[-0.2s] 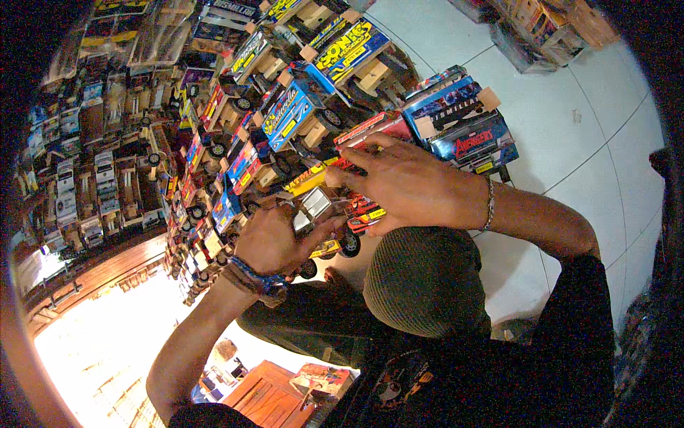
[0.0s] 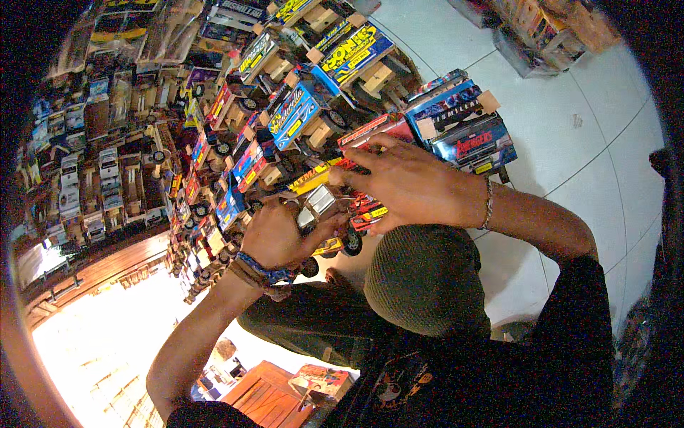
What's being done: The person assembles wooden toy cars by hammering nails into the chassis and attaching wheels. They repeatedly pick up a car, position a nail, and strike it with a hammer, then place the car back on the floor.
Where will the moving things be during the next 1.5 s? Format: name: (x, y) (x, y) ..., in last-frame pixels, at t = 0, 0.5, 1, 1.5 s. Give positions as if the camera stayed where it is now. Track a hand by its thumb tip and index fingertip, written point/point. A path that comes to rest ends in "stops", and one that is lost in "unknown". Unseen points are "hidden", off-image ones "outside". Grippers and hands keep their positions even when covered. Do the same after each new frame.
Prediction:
small white and brown wooden toy truck: (318, 205) (286, 211) (310, 211) (319, 206)
left hand: (339, 225)/(300, 214) (299, 234)/(275, 206) (329, 233)/(295, 214) (332, 230)/(305, 211)
right hand: (376, 226)/(338, 175) (389, 225)/(347, 130) (382, 235)/(345, 160) (371, 234)/(341, 171)

